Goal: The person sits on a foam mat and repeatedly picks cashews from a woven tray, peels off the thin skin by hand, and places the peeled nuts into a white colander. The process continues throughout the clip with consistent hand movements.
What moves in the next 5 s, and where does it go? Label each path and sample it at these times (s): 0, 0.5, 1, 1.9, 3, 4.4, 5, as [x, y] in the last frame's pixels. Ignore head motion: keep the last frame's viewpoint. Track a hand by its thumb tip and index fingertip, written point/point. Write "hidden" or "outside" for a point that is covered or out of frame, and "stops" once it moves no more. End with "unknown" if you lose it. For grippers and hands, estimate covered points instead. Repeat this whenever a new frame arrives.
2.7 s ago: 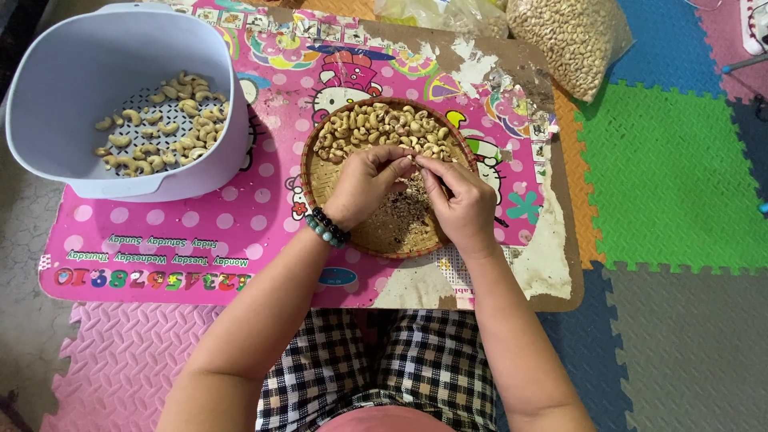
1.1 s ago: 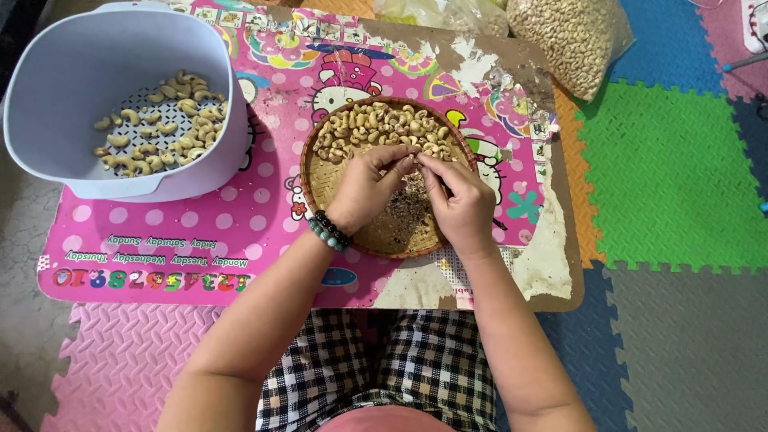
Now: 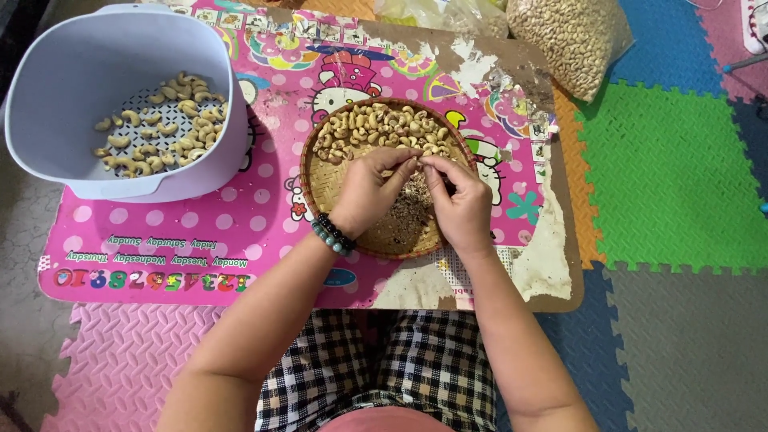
left hand: [412, 160]/[417, 150] [405, 157]/[412, 147] [404, 163]/[411, 160] [403, 160]/[411, 159] [410, 160]/[407, 144] [410, 164]/[407, 151] [337, 109]/[351, 93]

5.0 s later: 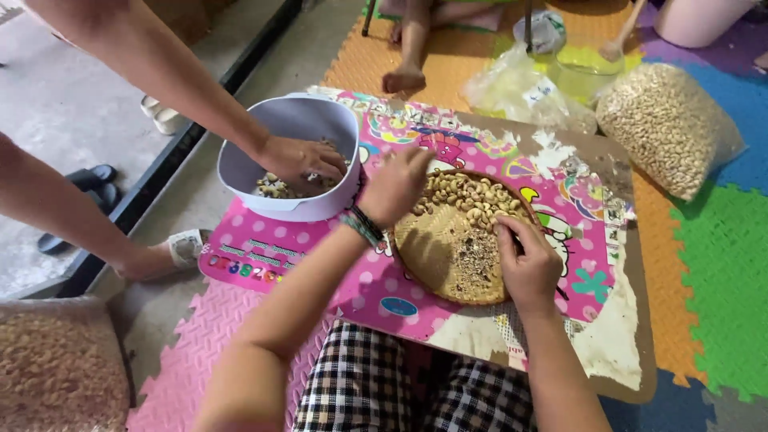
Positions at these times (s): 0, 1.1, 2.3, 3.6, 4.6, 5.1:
left hand: [423, 163]/[437, 152] [199, 25]/[202, 24] [473, 187]/[478, 177] [474, 217]/[474, 209] stops

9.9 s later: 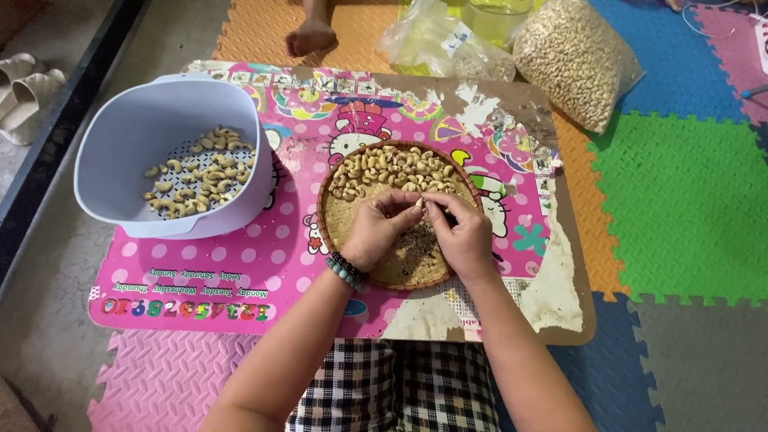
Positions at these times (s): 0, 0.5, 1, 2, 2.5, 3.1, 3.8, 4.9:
left hand: [418, 211]/[412, 198] [416, 204]/[410, 194] [417, 206]/[413, 195] [407, 198]/[411, 187] [409, 198]/[408, 187] stops

